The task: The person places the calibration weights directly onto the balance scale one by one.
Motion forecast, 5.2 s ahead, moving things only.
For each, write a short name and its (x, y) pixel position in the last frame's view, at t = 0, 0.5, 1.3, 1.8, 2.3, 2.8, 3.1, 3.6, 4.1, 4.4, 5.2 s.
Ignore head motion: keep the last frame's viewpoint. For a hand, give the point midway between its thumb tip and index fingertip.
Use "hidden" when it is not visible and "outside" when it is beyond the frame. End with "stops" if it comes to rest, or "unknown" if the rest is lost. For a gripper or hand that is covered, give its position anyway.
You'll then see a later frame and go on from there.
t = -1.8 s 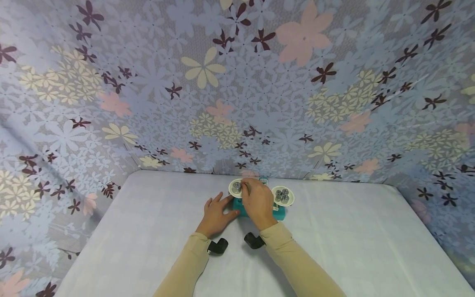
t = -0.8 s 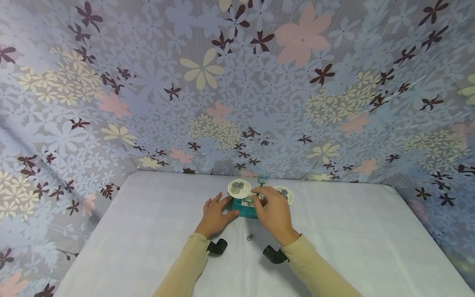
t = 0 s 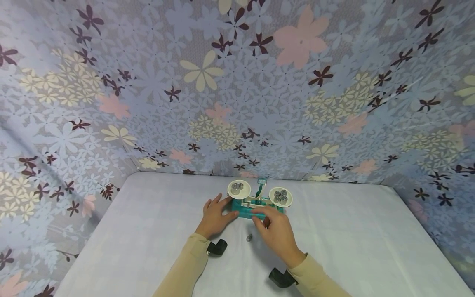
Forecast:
small silver calibration weight: (250, 236) (250, 236) (250, 236) (250, 236) (249, 235) (249, 235) (249, 234) (250, 232) (249, 227) (249, 222) (248, 210)
right hand: (257, 214) (257, 225) (256, 229) (255, 232) (255, 233) (256, 233) (256, 232) (256, 229) (256, 224) (256, 220) (254, 207)

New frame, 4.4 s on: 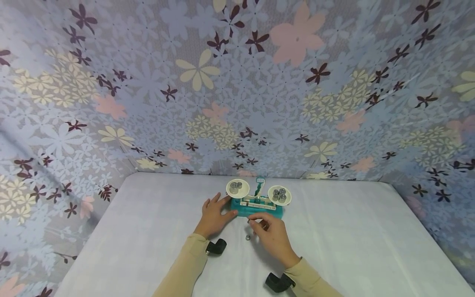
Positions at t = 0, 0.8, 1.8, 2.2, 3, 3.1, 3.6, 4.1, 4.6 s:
small silver calibration weight: (248, 221) (247, 209) (244, 196) (243, 192) (241, 190) stops
right hand: (255, 219) (253, 206) (249, 193) (249, 190) (248, 187) (248, 186) (246, 186) (246, 185) (249, 187)

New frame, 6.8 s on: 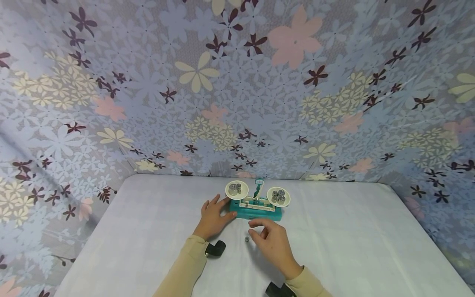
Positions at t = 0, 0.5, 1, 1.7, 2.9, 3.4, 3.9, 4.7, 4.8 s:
small silver calibration weight: (246, 239) (246, 239) (246, 239) (246, 238) (246, 239) (245, 238) (245, 235) (244, 224) (243, 223)
right hand: (255, 226) (253, 231) (252, 233) (251, 237) (252, 237) (251, 236) (251, 233) (250, 222) (250, 221)

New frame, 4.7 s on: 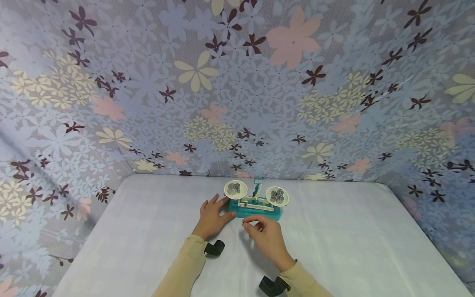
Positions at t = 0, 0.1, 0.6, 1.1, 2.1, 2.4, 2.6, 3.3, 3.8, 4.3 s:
small silver calibration weight: (243, 224) (242, 222) (240, 216) (240, 208) (240, 197) (239, 195) stops
right hand: (249, 222) (249, 220) (247, 214) (246, 207) (246, 195) (246, 193) stops

